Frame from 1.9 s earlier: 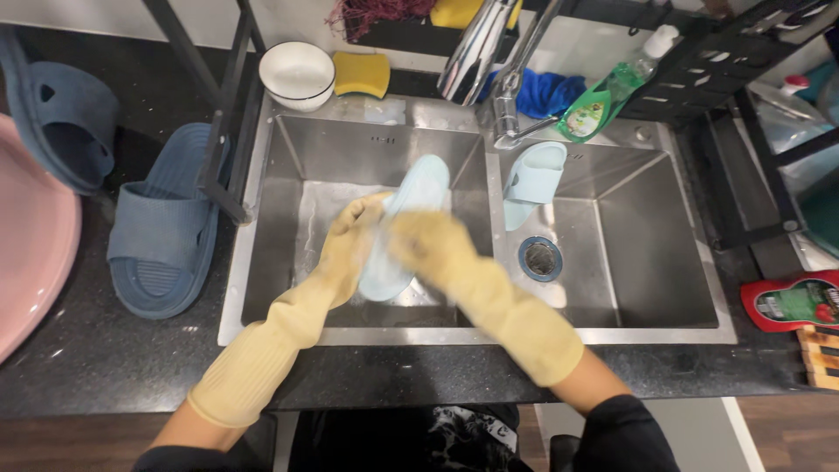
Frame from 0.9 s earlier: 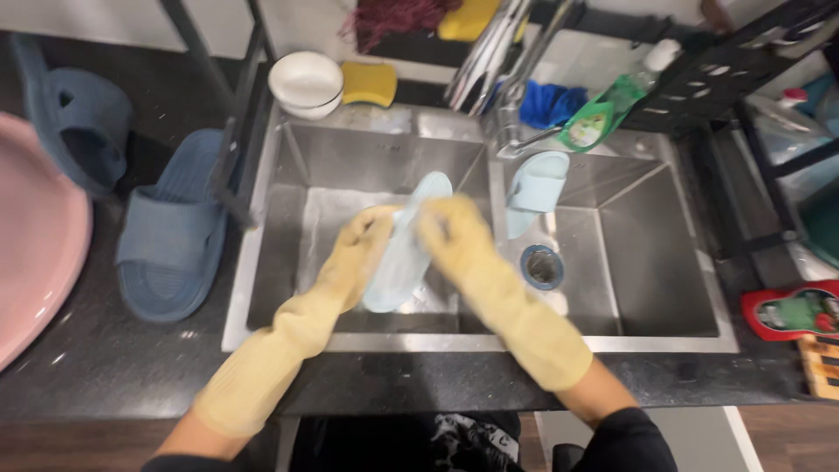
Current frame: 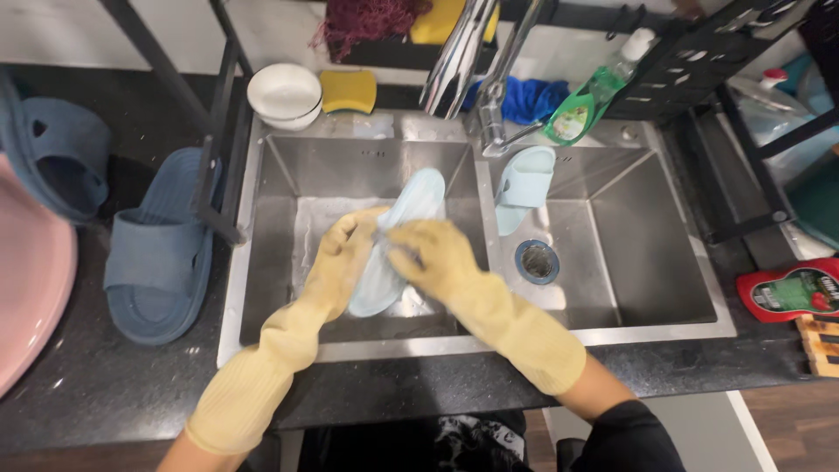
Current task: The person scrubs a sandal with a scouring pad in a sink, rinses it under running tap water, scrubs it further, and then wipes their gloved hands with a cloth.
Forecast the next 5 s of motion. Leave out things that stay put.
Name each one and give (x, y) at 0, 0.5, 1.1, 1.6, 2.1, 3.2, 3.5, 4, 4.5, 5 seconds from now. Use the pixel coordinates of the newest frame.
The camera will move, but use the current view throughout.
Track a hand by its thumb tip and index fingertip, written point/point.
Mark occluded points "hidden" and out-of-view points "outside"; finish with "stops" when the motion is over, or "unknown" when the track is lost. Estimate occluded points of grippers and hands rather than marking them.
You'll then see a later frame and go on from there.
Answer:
light blue sandal: (397, 236) (397, 233) (403, 229) (406, 227) (393, 221) (389, 232) (394, 247) (387, 253) (392, 260) (394, 267)
gray scouring pad: (385, 243) (379, 247) hidden hidden (387, 248) (429, 219) (420, 222) (396, 228) (392, 243) (402, 236)
left hand: (372, 222)/(386, 216) (379, 231)/(387, 218) (387, 241)/(391, 224) (388, 242)/(391, 225) (373, 229)/(379, 215) (364, 227)/(372, 213) (384, 226)/(384, 200) (369, 225)/(369, 225) (377, 229)/(376, 229) (384, 241)/(379, 234)
right hand: (401, 241)/(400, 222) (399, 241)/(399, 222) (411, 228)/(411, 214) (411, 228)/(410, 219) (395, 249)/(393, 233) (428, 205)/(428, 197) (414, 221)/(417, 211) (395, 231)/(396, 215) (399, 235)/(400, 223) (403, 231)/(406, 227)

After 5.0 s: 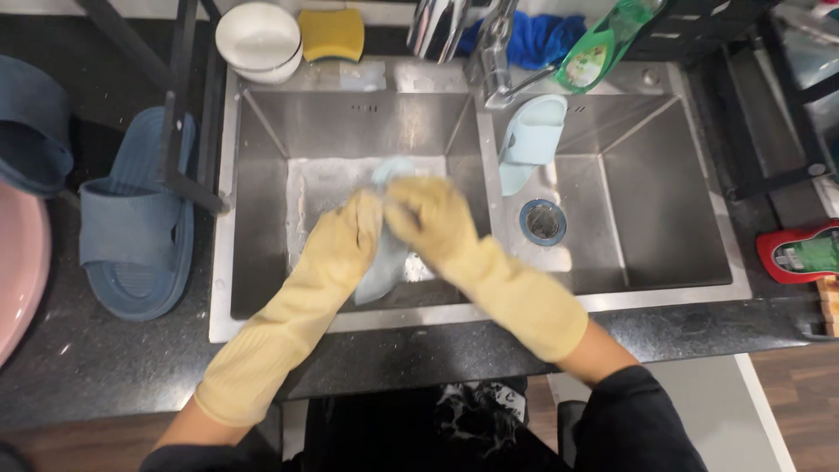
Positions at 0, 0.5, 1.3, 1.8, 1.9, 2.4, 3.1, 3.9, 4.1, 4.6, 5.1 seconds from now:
light blue sandal: (387, 236) (378, 228) (380, 229) (383, 232) (384, 228) (388, 228) (384, 217) (386, 213) (384, 226) stops
gray scouring pad: (393, 203) (383, 206) (409, 197) (411, 196) (420, 180) (418, 184) (417, 178) (419, 172) (411, 189) (411, 192) (413, 195)
left hand: (375, 208)/(370, 201) (358, 189)/(365, 203) (367, 201)/(366, 207) (370, 206)/(368, 211) (369, 206)/(367, 209) (373, 211)/(369, 207) (372, 209)/(370, 209) (369, 212)/(370, 206) (369, 217)/(370, 209) (369, 215)/(370, 208) (369, 220)/(372, 218)
right hand: (395, 198)/(398, 192) (393, 203)/(397, 189) (390, 193)/(392, 186) (391, 193)/(395, 179) (401, 182)/(406, 173) (400, 183)/(403, 178) (395, 187)/(403, 175) (399, 177)/(403, 172) (390, 189)/(398, 175) stops

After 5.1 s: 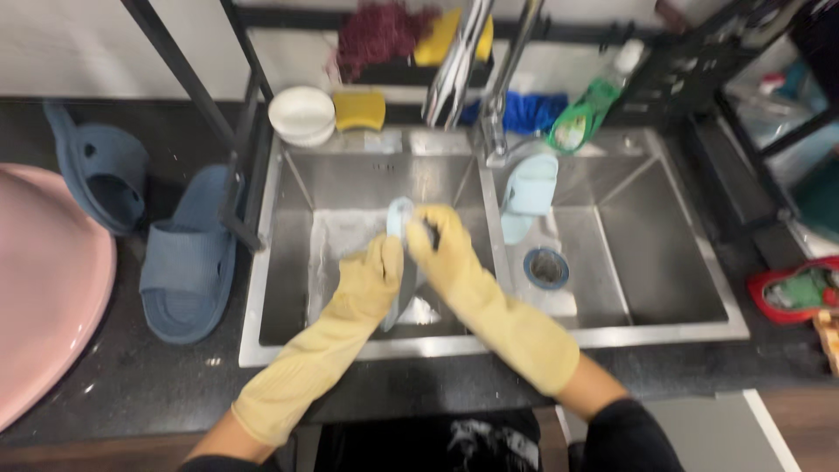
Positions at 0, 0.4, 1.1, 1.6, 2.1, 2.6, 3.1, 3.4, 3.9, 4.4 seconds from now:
left hand: (389, 257)/(392, 255) (389, 256)/(390, 256) (384, 250)/(384, 253) (378, 247)/(376, 248) (378, 247)/(377, 252) (381, 262)/(387, 260) (407, 258)/(396, 231) (407, 261)/(400, 239) (404, 259)/(393, 234) (399, 256)/(386, 230)

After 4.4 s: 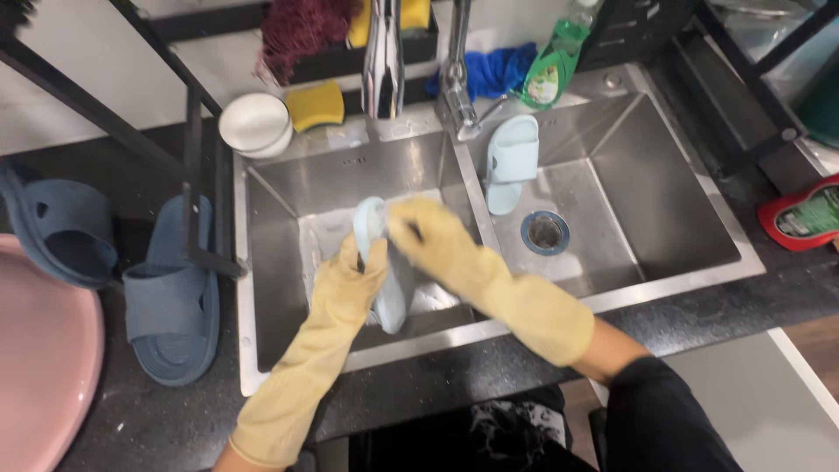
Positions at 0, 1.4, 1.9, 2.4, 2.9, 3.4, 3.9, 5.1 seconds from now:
light blue sandal: (385, 265) (378, 261) (369, 259) (357, 265) (343, 249) (339, 246) (344, 253) (320, 241)
gray scouring pad: (408, 229) (395, 223) (380, 242) (368, 265) (352, 218) (339, 210) (347, 220) (344, 260)
left hand: (380, 251)/(364, 226) (366, 237)/(364, 229) (342, 242)/(344, 205) (300, 228)/(347, 206) (305, 228)/(318, 202) (301, 228)/(313, 196) (300, 237)/(315, 202) (297, 235)/(313, 201)
right hand: (391, 225)/(391, 216) (386, 236)/(385, 223) (374, 249)/(371, 235) (363, 268)/(357, 250) (339, 228)/(340, 226) (328, 223)/(326, 220) (335, 235)/(331, 227) (334, 247)/(334, 243)

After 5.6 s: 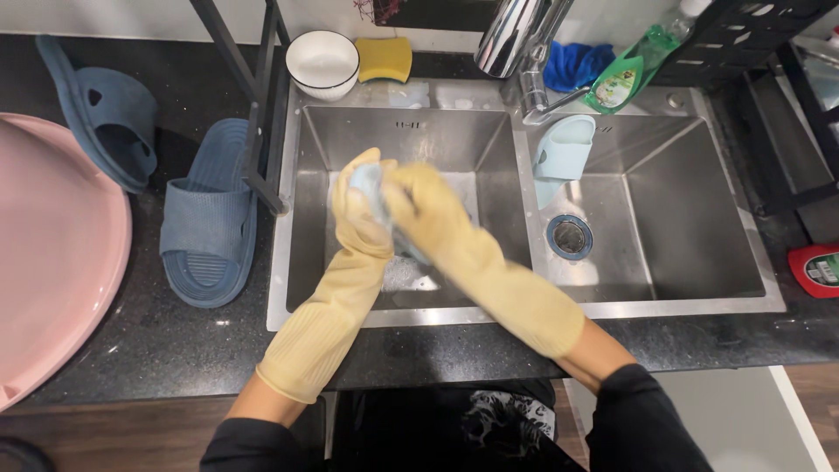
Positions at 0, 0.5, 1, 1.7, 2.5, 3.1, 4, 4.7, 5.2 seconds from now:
light blue sandal: (383, 210) (397, 225) (400, 227) (377, 196) (377, 198) (391, 224) (380, 224) (386, 216) (377, 219)
gray scouring pad: (400, 193) (402, 184) (407, 188) (391, 227) (392, 226) (413, 206) (402, 216) (401, 222) (394, 227)
left hand: (355, 191)/(371, 159) (355, 193)/(374, 162) (364, 194)/(381, 166) (351, 186)/(377, 162) (341, 187)/(375, 159) (344, 182)/(374, 160) (335, 181)/(366, 159) (347, 173)/(368, 157) (321, 177)/(359, 159)
right hand: (389, 192)/(391, 191) (389, 195)/(386, 190) (393, 198)/(392, 197) (387, 216)/(389, 212) (388, 219)/(386, 210) (397, 213)/(394, 206) (395, 197)/(388, 188) (398, 225)/(393, 217) (395, 227)/(391, 218)

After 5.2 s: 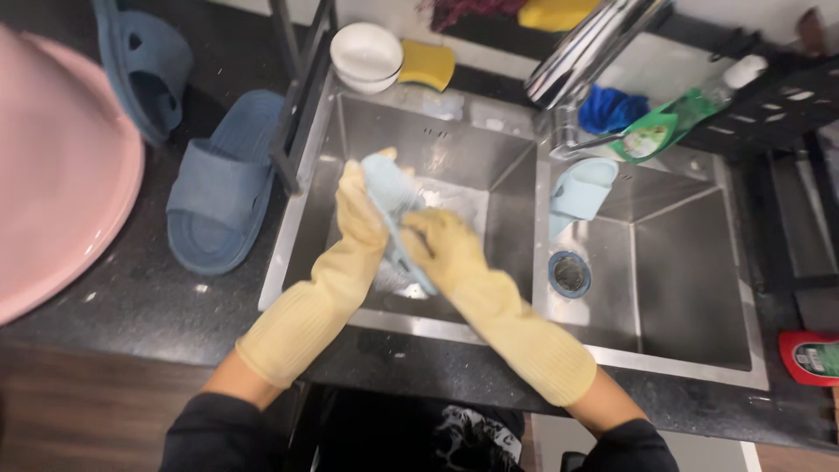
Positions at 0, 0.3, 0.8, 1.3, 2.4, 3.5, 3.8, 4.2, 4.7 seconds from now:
light blue sandal: (396, 220) (394, 212) (389, 212) (391, 211) (401, 224) (403, 225) (401, 223) (402, 223) (410, 235)
gray scouring pad: (412, 231) (411, 229) (403, 238) (404, 242) (411, 244) (430, 242) (439, 224) (424, 241) (438, 220)
left hand: (348, 168)/(388, 157) (349, 167)/(388, 157) (367, 168)/(382, 156) (405, 176)/(408, 174) (369, 171)/(395, 160) (348, 159)/(394, 153) (345, 160)/(390, 153) (351, 162)/(395, 154) (369, 165)/(402, 160)
right hand: (413, 231)/(410, 222) (407, 228)/(408, 212) (405, 226)/(407, 214) (410, 226)/(412, 216) (413, 233)/(412, 221) (420, 242)/(418, 227) (435, 245)/(420, 228) (418, 233)/(418, 224) (424, 222)/(424, 219)

